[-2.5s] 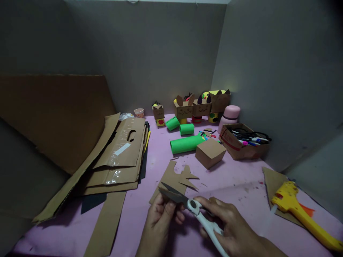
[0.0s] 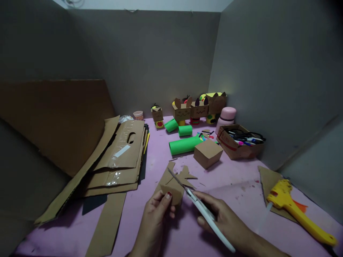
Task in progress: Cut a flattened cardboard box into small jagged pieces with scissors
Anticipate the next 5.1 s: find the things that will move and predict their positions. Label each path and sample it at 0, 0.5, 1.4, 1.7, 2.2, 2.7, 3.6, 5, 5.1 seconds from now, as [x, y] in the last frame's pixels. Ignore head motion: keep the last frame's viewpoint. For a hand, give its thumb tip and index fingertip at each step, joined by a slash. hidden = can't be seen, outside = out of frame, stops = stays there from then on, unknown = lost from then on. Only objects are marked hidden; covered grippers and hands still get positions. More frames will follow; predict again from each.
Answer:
white-handled scissors: [195, 200] [192, 204] [200, 189] [200, 189] [199, 197] [191, 207] stops
small teardrop-shaped cardboard cutout: [172, 195] [166, 194] [195, 213] [194, 211] [178, 203] [172, 199] stops
left hand: [173, 192]/[175, 196] [170, 192]/[170, 192] [191, 217]/[198, 205] [190, 209]/[189, 198] [178, 201]/[176, 207] [174, 197]/[175, 199] [176, 197]/[179, 197] [179, 199]/[180, 207] [178, 198]/[179, 206]
right hand: [197, 223]/[187, 194] [197, 228]/[186, 197] [199, 217]/[191, 194] [198, 220]/[191, 192] [200, 220]/[192, 190] [198, 234]/[187, 201] [198, 231]/[187, 206] [198, 229]/[187, 208] [199, 228]/[188, 211]

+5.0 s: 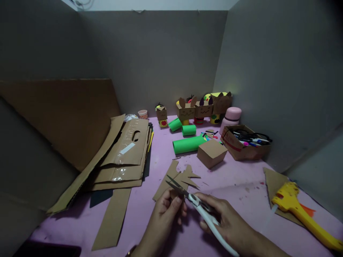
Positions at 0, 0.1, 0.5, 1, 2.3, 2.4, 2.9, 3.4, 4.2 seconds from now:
small teardrop-shaped cardboard cutout: [177, 196] [177, 197] [177, 196] [178, 195] [175, 194] [174, 193] [172, 192] [168, 189] [171, 188]
left hand: [183, 196]/[184, 204] [182, 195]/[183, 203] [180, 192]/[182, 201] [181, 194]/[185, 192] [179, 190]/[176, 199] [177, 190]/[175, 197] [179, 192]/[179, 194] [174, 187]/[173, 189] [175, 189]/[177, 190]
right hand: [201, 226]/[190, 206] [203, 225]/[192, 208] [206, 227]/[193, 210] [204, 225]/[190, 201] [206, 227]/[191, 206] [205, 227]/[191, 205] [204, 227]/[190, 203] [203, 221]/[190, 194] [203, 221]/[192, 191]

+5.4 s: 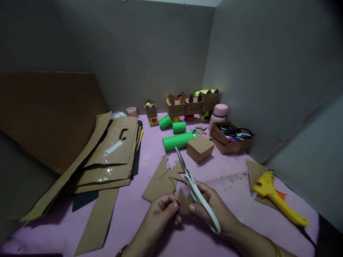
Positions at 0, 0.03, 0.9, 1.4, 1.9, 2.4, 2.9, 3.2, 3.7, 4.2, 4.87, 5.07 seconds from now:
white-handled scissors: [193, 186] [194, 185] [195, 187] [190, 188] [192, 188] [188, 193] [182, 198] [182, 199] [182, 199] [182, 199] [184, 198] [184, 197]
small teardrop-shaped cardboard cutout: [182, 203] [182, 203] [183, 202] [183, 209] [180, 203] [162, 191] [158, 192] [161, 192] [161, 192] stops
left hand: [181, 202]/[181, 208] [181, 201]/[182, 206] [179, 198]/[180, 206] [182, 207]/[182, 208] [179, 197]/[184, 209] [165, 190]/[166, 191] [164, 189]/[165, 186] [167, 189]/[169, 184] [167, 189]/[168, 184] [167, 188]/[168, 186] stops
right hand: [187, 210]/[183, 184] [187, 209]/[183, 184] [185, 209]/[186, 183] [187, 209]/[181, 186] [183, 212]/[182, 186] [189, 213]/[182, 183] [188, 221]/[179, 191] [187, 218]/[179, 190] [189, 218]/[179, 191] [188, 219]/[179, 193] [193, 214]/[181, 196] [192, 213]/[180, 194]

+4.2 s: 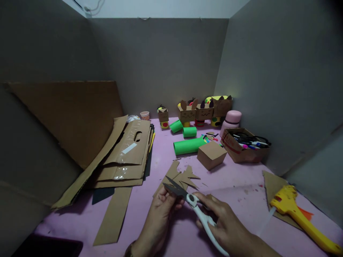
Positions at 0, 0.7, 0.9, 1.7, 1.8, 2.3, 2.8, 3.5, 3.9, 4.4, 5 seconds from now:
white-handled scissors: [193, 203] [195, 202] [196, 201] [195, 202] [195, 202] [195, 203] [195, 203] [194, 204] [195, 205] [204, 193] [207, 190]
small teardrop-shaped cardboard cutout: [174, 193] [174, 192] [172, 190] [173, 190] [173, 190] [176, 193] [177, 195] [178, 195] [179, 196] [188, 200] [196, 205]
left hand: [179, 190]/[181, 188] [181, 191]/[181, 190] [179, 189]/[181, 189] [180, 191]/[181, 189] [180, 191]/[181, 189] [181, 192]/[183, 195] [183, 195]/[184, 199] [182, 195]/[184, 201] [183, 194]/[185, 202] [186, 196]/[192, 204] [191, 199]/[198, 207]
right hand: [200, 223]/[191, 197] [204, 219]/[192, 200] [204, 218]/[192, 197] [202, 220]/[191, 199] [201, 220]/[191, 199] [200, 221]/[190, 197] [201, 222]/[191, 199] [198, 225]/[189, 204] [197, 224]/[187, 203] [198, 211]/[193, 187] [200, 212]/[196, 189]

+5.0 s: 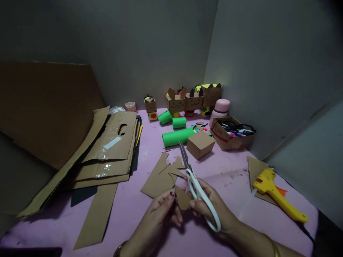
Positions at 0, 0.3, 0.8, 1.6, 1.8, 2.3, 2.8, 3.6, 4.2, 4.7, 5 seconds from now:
white-handled scissors: [195, 182] [194, 186] [194, 187] [194, 188] [195, 190] [182, 197] [182, 198] [182, 198] [183, 197] [185, 197] [185, 196]
small teardrop-shaped cardboard cutout: [183, 198] [181, 203] [174, 196] [185, 204] [181, 202] [160, 190] stops
left hand: [177, 193]/[185, 199] [183, 199]/[183, 205] [177, 194]/[176, 199] [180, 200]/[179, 189] [184, 202]/[180, 206] [164, 189]/[164, 190] [166, 189]/[167, 187] [166, 188]/[168, 186] [165, 188]/[168, 189] [166, 189]/[167, 191] [166, 188]/[167, 191]
right hand: [186, 205]/[184, 182] [188, 209]/[183, 180] [186, 208]/[182, 181] [188, 210]/[184, 180] [188, 207]/[185, 180] [189, 219]/[179, 189] [188, 221]/[179, 191] [188, 219]/[178, 192] [190, 218]/[179, 194] stops

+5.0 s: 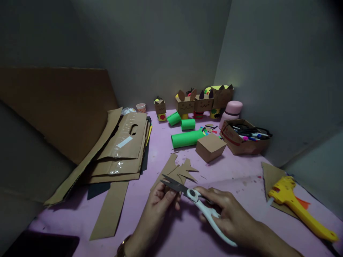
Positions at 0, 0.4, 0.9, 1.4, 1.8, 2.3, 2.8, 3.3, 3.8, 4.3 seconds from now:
white-handled scissors: [196, 198] [200, 190] [194, 197] [203, 182] [209, 183] [206, 190] [204, 193] [212, 184] [197, 198] [193, 230]
small teardrop-shaped cardboard cutout: [171, 189] [169, 188] [169, 188] [171, 187] [173, 188] [181, 197] [195, 206] [163, 177] [158, 173] [163, 177]
left hand: [177, 188]/[177, 191] [176, 186]/[174, 196] [176, 187]/[175, 194] [175, 186]/[173, 174] [175, 186]/[177, 183] [179, 188]/[178, 209] [189, 196]/[194, 200] [164, 176]/[165, 178] [157, 175]/[156, 175] [164, 179]/[164, 179]
right hand: [202, 218]/[190, 195] [201, 209]/[191, 183] [199, 216]/[189, 188] [201, 198]/[194, 180] [208, 195]/[197, 183] [197, 211]/[199, 193] [202, 216]/[200, 196] [203, 194]/[205, 183] [203, 216]/[190, 189] [219, 253]/[187, 228]

